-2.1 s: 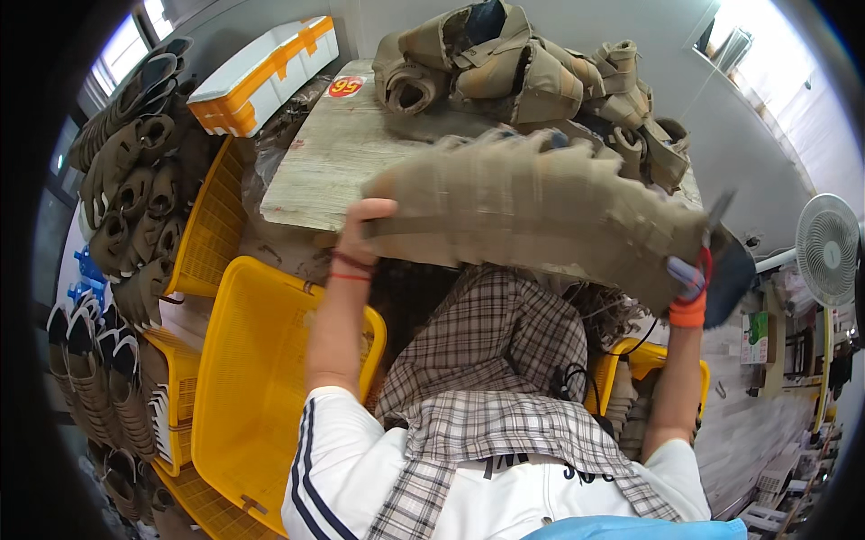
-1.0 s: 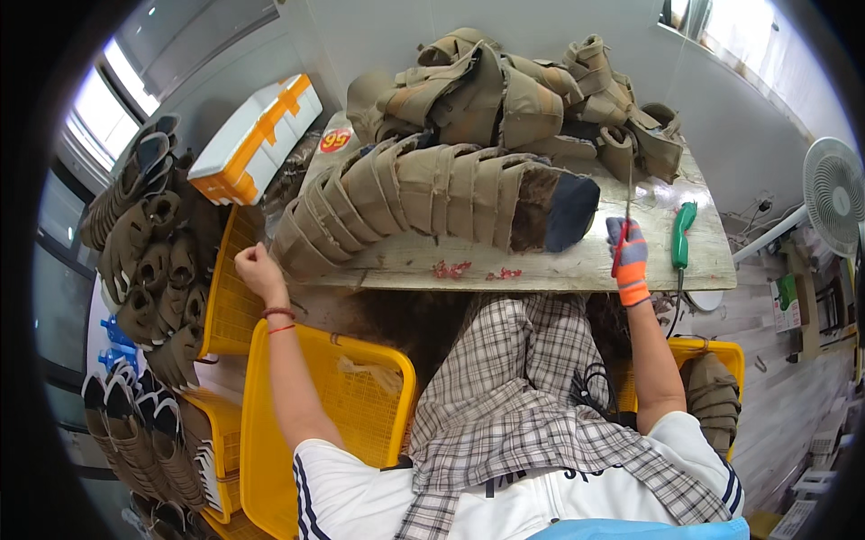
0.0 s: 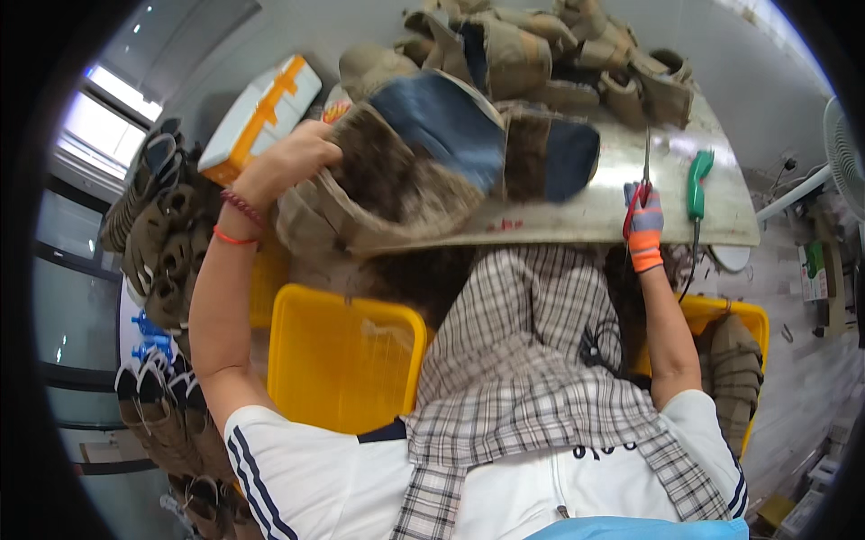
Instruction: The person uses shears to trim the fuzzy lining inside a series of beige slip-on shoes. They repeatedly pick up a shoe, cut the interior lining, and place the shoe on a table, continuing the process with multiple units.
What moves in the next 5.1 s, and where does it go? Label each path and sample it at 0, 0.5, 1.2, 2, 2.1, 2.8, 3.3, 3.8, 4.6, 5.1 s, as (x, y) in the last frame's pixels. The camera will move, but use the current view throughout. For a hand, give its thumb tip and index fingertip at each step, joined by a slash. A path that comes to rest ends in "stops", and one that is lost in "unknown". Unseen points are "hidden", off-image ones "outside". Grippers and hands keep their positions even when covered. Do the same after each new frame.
red-handled shears: (643, 186) (510, 327) (485, 333) (482, 341) (481, 340) (474, 362) (493, 350) (479, 315) (552, 135) (553, 171)
nested stack of beige shoe uppers: (520, 155) (520, 155) (520, 155) (520, 155) (520, 155) (520, 155) (520, 155) (520, 155) (419, 162) (360, 186)
beige fur-lined shoe upper: (406, 155) (468, 348) (459, 351) (461, 363) (460, 364) (454, 362) (460, 362) (454, 344) (537, 157) (555, 172)
left hand: (327, 164)/(329, 167) (394, 321)/(419, 326) (409, 347)/(421, 339) (420, 386)/(424, 374) (420, 387)/(424, 374) (424, 392)/(423, 376) (426, 393)/(425, 376) (432, 341)/(429, 324) (475, 121)/(469, 119) (460, 81)/(421, 67)
right hand: (623, 189)/(635, 184) (523, 337)/(525, 318) (496, 339)/(501, 318) (493, 344)/(502, 330) (493, 343)/(502, 329) (492, 355)/(496, 348) (509, 354)/(511, 337) (469, 353)/(477, 326) (512, 154)/(519, 135) (543, 174)/(538, 173)

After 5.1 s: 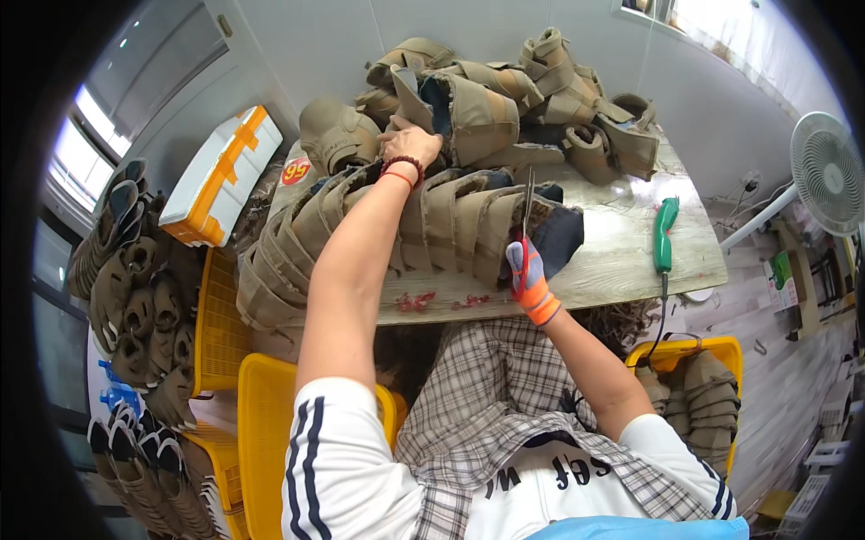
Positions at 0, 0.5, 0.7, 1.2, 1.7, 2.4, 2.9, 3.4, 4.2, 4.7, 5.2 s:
red-handled shears: (526, 236) (592, 257) (615, 276) (497, 383) (480, 385) (471, 380) (451, 408) (467, 418) (486, 412) (582, 327) (551, 218)
beige fur-lined shoe upper: (459, 119) (328, 64) (383, 212) (451, 411) (442, 404) (445, 416) (438, 419) (436, 420) (442, 419) (529, 361) (545, 247)
left hand: (431, 137)/(391, 121) (269, 69)/(267, 62) (328, 156)/(354, 138) (399, 404)/(410, 388) (376, 409)/(394, 395) (386, 414)/(391, 403) (390, 438)/(397, 434) (403, 455)/(408, 438) (396, 449)/(400, 437) (465, 326)/(472, 316) (461, 200)/(454, 187)
right hand: (515, 240)/(510, 238) (577, 269)/(566, 253) (581, 295)/(570, 262) (496, 397)/(500, 379) (494, 393)/(493, 373) (487, 390)/(492, 371) (462, 416)/(468, 402) (493, 423)/(486, 401) (494, 421)/(497, 401) (531, 360)/(544, 333) (513, 236)/(516, 215)

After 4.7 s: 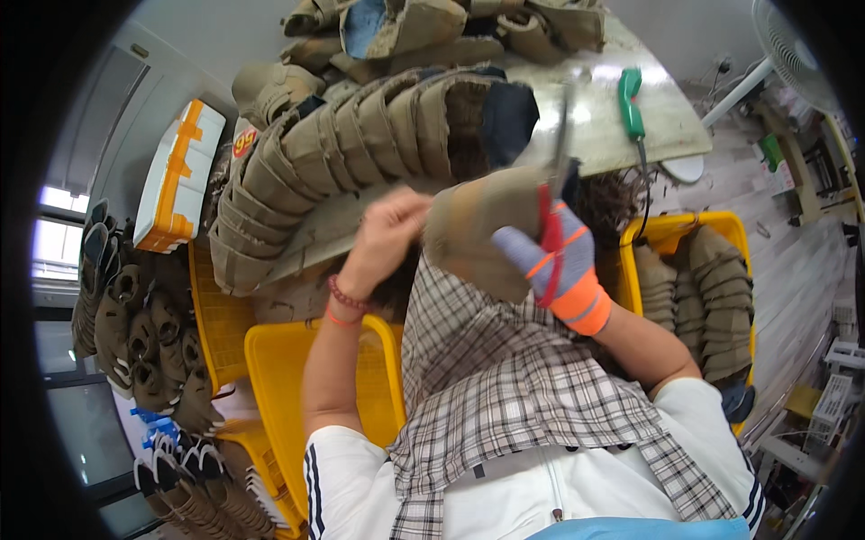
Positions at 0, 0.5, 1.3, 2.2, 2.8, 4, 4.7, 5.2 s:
red-handled shears: (551, 189) (501, 96) (600, 144) (474, 252) (441, 267) (558, 295) (601, 245) (612, 228)
beige fur-lined shoe upper: (493, 229) (497, 121) (516, 134) stops
beige fur-lined shoe upper: (399, 27) (399, 27) outside (457, 314) (489, 321) (513, 333) (513, 331) (582, 222)
left hand: (428, 217)/(435, 207) (403, 100)/(395, 93) (293, 16)/(313, 15) (440, 348)/(473, 339) (454, 330)/(453, 292) (473, 332)/(482, 318) (464, 326)/(478, 304) (542, 244)/(551, 221)
right hand: (502, 235)/(512, 203) (464, 121)/(464, 102) (587, 155)/(571, 148) (463, 299)/(489, 262) (479, 291)/(451, 259) (583, 291)/(577, 268) (600, 277)/(606, 246) (571, 265)/(582, 221)

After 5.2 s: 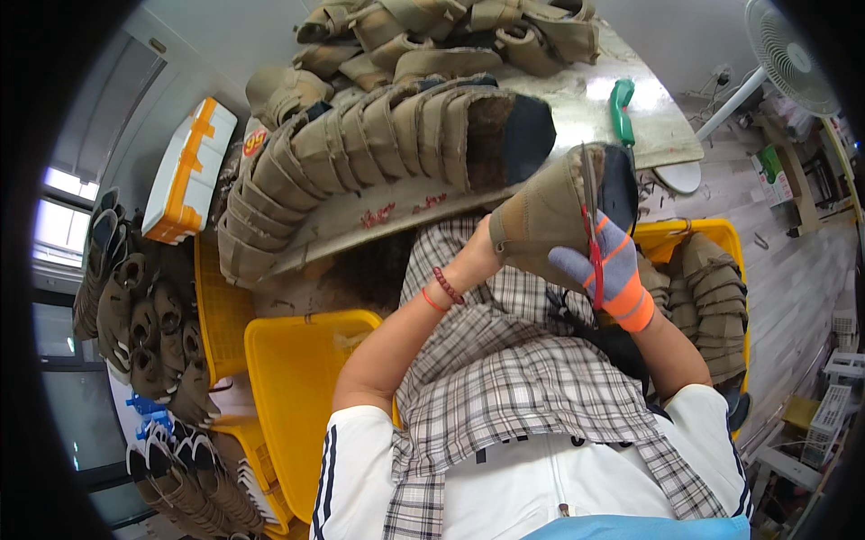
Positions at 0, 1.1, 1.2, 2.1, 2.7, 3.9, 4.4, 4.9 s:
red-handled shears: (591, 223) (545, 146) (545, 147) (546, 210) (463, 297) (465, 287) (591, 193) (553, 115)
nested stack of beige shoe uppers: (368, 142) (388, 147) (391, 146) (308, 173) (308, 173) (308, 173) (308, 173) (404, 135)
beige fur-lined shoe upper: (561, 216) (534, 137) (535, 138) (523, 137) (523, 137) (523, 137) (523, 137) hidden
beige fur-lined shoe upper: (286, 92) (292, 86) (291, 88) (402, 276) (426, 317) (431, 324) (528, 224) (568, 146)
left hand: (527, 240)/(535, 219) (290, 107)/(279, 93) (287, 112)/(277, 103) (339, 271)/(347, 249) (381, 335)/(379, 328) (377, 334)/(380, 323) (448, 209)/(457, 207) (451, 110)/(449, 87)
right hand: (552, 257)/(562, 216) (532, 161)/(525, 152) (535, 160)/(528, 156) (534, 249)/(535, 216) (483, 307)/(482, 287) (476, 303)/(480, 276) (533, 223)/(545, 196) (518, 127)/(521, 113)

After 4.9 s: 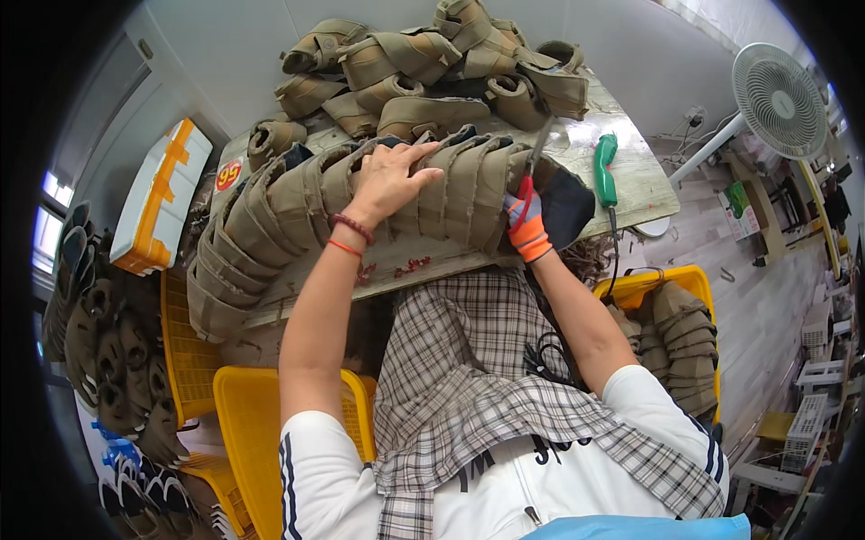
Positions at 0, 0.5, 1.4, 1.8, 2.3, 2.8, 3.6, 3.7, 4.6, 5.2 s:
red-handled shears: (528, 175) (604, 148) (555, 153) stops
nested stack of beige shoe uppers: (378, 196) (397, 187) (354, 188) (319, 198) (317, 187) (319, 222) (280, 243) (274, 257) (288, 471) (328, 448)
beige fur-lined shoe upper: (538, 202) (542, 219) (555, 195) (557, 137) (543, 152) (553, 179) (544, 152) (544, 153) (299, 368) (321, 373)
left hand: (431, 173)/(428, 147) (434, 172)/(425, 140) (191, 319)/(202, 308) (199, 309)/(209, 296) (200, 280)/(212, 260) (217, 345)/(228, 318) (218, 380)/(224, 342) (220, 394)/(224, 355) outside (357, 521)/(354, 525)
right hand: (493, 188)/(495, 173) (595, 154)/(604, 153) (521, 176)/(510, 167) (501, 150)/(490, 127) (474, 147)/(468, 133) (506, 185)/(496, 153) (501, 159)/(486, 146) (499, 159)/(483, 145) (279, 433)/(275, 412) (305, 398)/(298, 391)

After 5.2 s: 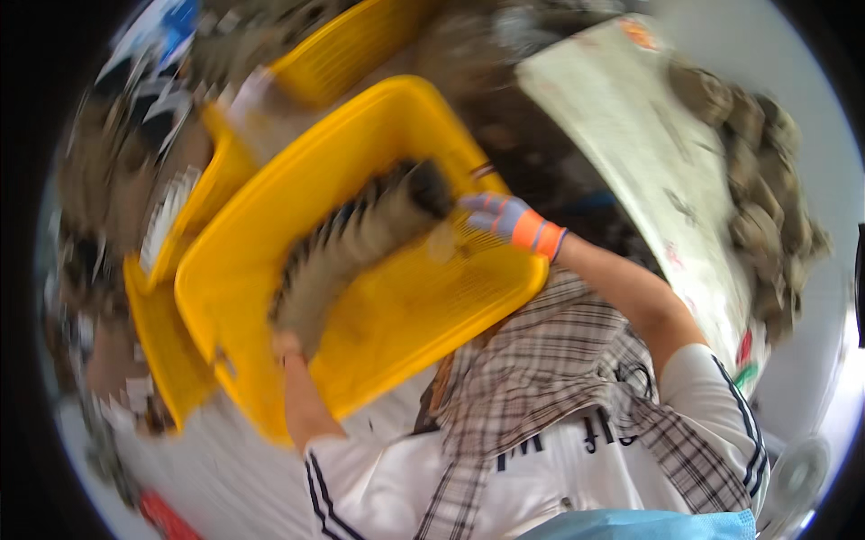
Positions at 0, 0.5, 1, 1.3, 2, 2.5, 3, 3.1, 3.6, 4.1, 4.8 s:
red-handled shears: (745, 344) (745, 344) (736, 322) (739, 324) (725, 330) (704, 378) (645, 387) (640, 385) (639, 380) (714, 372) (775, 277)
nested stack of beige shoe uppers: (345, 246) (420, 271) stops
beige fur-lined shoe upper: (754, 228) (754, 228) (741, 225) (740, 253) (627, 365) (626, 370) (621, 367) (622, 366) (619, 363) (742, 340) (755, 235)
left hand: (285, 330)/(275, 327) (599, 175)/(615, 158) (724, 187)/(719, 202) (723, 213)/(723, 217) (547, 311)/(562, 310) (540, 330)/(552, 333) (543, 334)/(552, 328) (544, 334)/(554, 328) (548, 334)/(557, 327) (628, 312)/(648, 251) (680, 230)/(707, 224)
right hand: (471, 221)/(463, 203) (720, 320)/(727, 314) (729, 334)/(736, 333) (731, 336)/(738, 333) (720, 333)/(724, 333) (692, 381)/(685, 377) (637, 393)/(647, 379) (635, 387)/(644, 376) (636, 380)/(641, 370) (696, 379)/(707, 372) (763, 287)/(769, 285)

